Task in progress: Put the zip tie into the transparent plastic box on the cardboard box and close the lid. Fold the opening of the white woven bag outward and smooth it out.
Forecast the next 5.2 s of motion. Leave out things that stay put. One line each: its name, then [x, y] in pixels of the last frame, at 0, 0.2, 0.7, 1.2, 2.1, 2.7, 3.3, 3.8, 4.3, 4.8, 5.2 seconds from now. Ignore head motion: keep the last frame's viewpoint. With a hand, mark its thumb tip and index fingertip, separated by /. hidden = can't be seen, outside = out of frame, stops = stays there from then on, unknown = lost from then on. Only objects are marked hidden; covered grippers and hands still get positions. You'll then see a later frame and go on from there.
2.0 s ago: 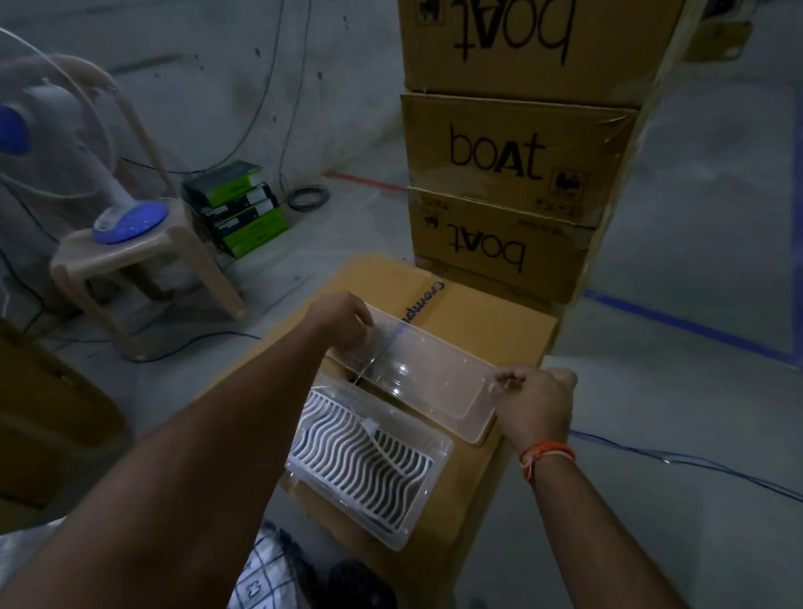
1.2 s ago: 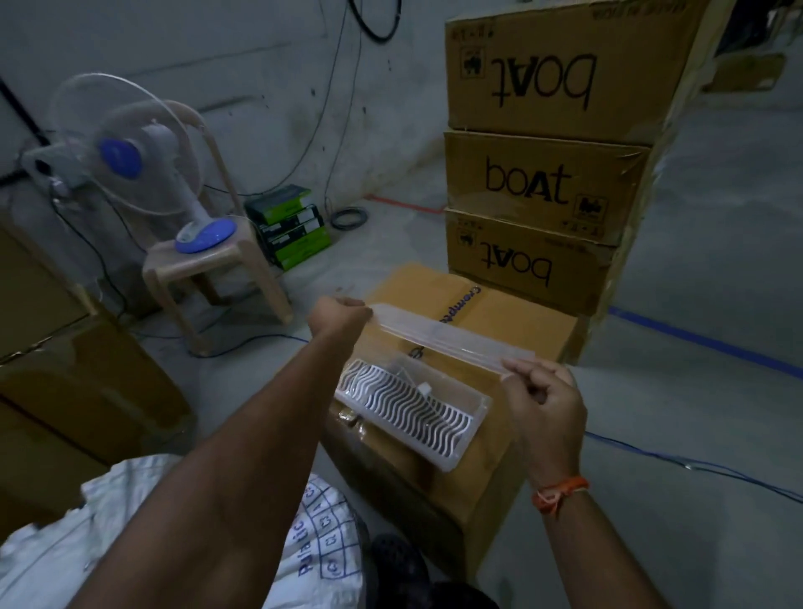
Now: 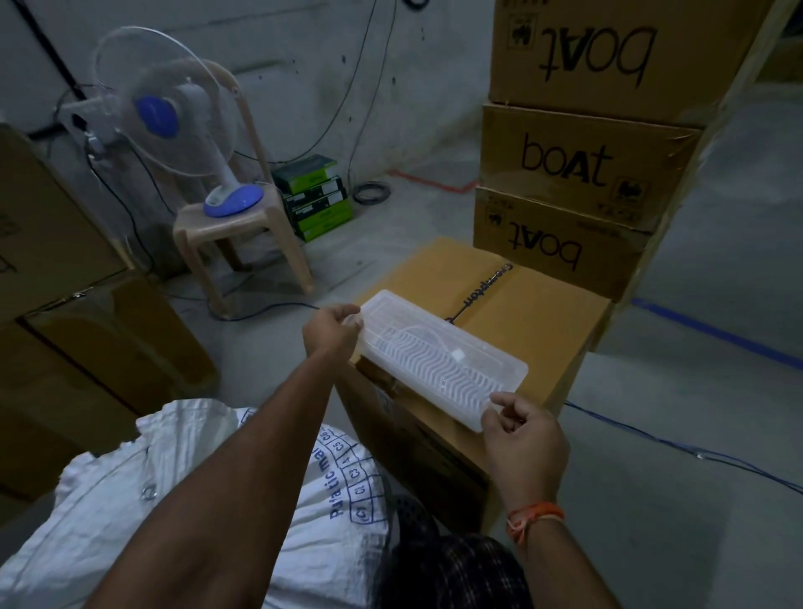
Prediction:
transparent plastic lid: [437, 354] [435, 355] [435, 356] [448, 356] [456, 309] stops
white woven bag with blue print: [220, 521] [220, 521] [220, 521] [220, 521] [220, 521] [258, 555] [264, 562] [269, 553] [267, 557] [260, 558] [254, 560]
left hand: [355, 318]/[354, 308] [352, 319]/[352, 311] [373, 305]/[378, 297] [381, 302]/[384, 292] [191, 561]/[200, 540] [82, 579]/[53, 563] outside [138, 568]/[76, 555] [121, 603]/[107, 593] outside outside
right hand: [485, 393]/[490, 382] [484, 398]/[489, 385] [505, 362]/[505, 349] [510, 368]/[516, 353] [282, 547]/[282, 531] [149, 527]/[139, 514] [116, 501]/[111, 488] [149, 535]/[132, 498] [198, 565]/[182, 527] outside [205, 604]/[208, 571]

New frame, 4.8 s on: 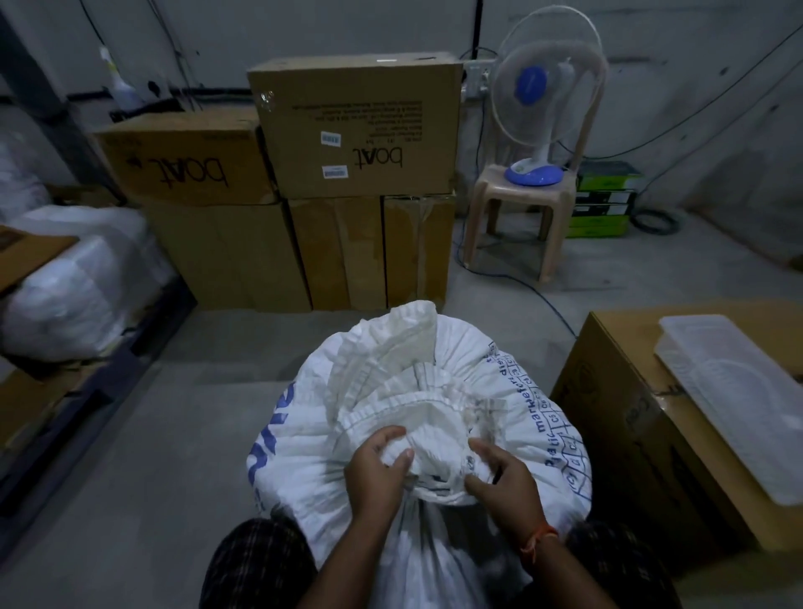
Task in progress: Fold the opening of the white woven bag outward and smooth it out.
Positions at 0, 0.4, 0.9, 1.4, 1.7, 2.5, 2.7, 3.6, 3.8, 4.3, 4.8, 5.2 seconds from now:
white woven bag with blue print: [420, 446] [419, 444] [422, 449] [421, 446] [417, 447] [419, 450] [421, 447] [422, 428] [423, 425] [424, 414] [424, 432] [436, 462]
left hand: [410, 452]/[406, 431] [411, 437]/[409, 415] [408, 437]/[409, 414] [406, 433]/[404, 413] [386, 434]/[375, 426] [405, 464]/[395, 433] [385, 458]/[376, 418] [308, 485]/[300, 439] [305, 495]/[298, 450] [307, 517]/[299, 475] [336, 436]/[332, 409] [352, 375]/[358, 358]
right hand: [466, 490]/[465, 450] [482, 431]/[484, 415] [445, 351]/[435, 352] [440, 364]/[436, 359] [446, 382]/[437, 372] [449, 397]/[439, 387] [471, 372]/[459, 361] [570, 446]/[567, 424] [578, 470]/[578, 444] [574, 513]/[577, 485] [520, 435]/[518, 419] [491, 385]/[479, 367]

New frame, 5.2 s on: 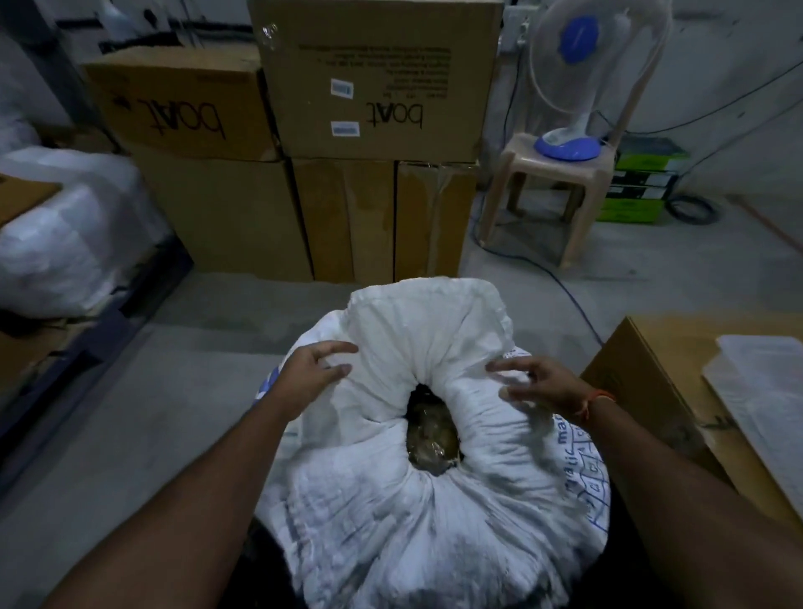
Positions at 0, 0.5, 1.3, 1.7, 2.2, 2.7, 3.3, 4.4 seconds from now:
white woven bag with blue print: [433, 452] [430, 438] [415, 487] [413, 502] [413, 502] [415, 485] [417, 474] [420, 472]
left hand: [347, 371]/[355, 352] [329, 337]/[319, 322] [333, 533]/[377, 512] outside outside/[384, 596] [313, 453]/[321, 433] [336, 460]/[342, 432] [279, 453]/[281, 425]
right hand: [505, 396]/[493, 372] [544, 380]/[549, 373] [505, 544]/[482, 535] outside outside/[458, 604] [530, 461]/[532, 451] [517, 475]/[515, 446] [562, 479]/[573, 438]

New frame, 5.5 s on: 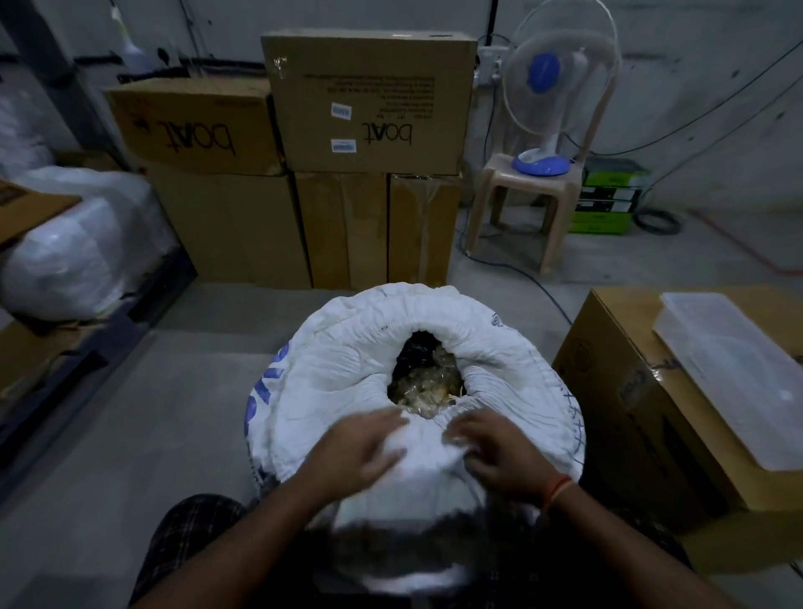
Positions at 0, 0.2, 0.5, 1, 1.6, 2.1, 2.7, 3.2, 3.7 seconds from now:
white woven bag with blue print: [417, 421] [415, 413] [427, 392] [428, 376] [422, 377] [417, 398] [417, 428] [415, 419] [417, 420]
left hand: [404, 448]/[408, 415] [381, 343]/[388, 335] [376, 302]/[380, 296] [373, 290]/[382, 288] [386, 297]/[379, 287] [358, 441]/[372, 405] [370, 547]/[396, 457] [395, 521]/[401, 461] [367, 518]/[384, 478]
right hand: [472, 457]/[447, 440] [476, 369]/[454, 359] [456, 300]/[450, 298] [453, 296]/[448, 291] [456, 298]/[460, 291] [429, 469]/[423, 437] [470, 547]/[447, 475] [430, 540]/[444, 523] [466, 529]/[464, 523]

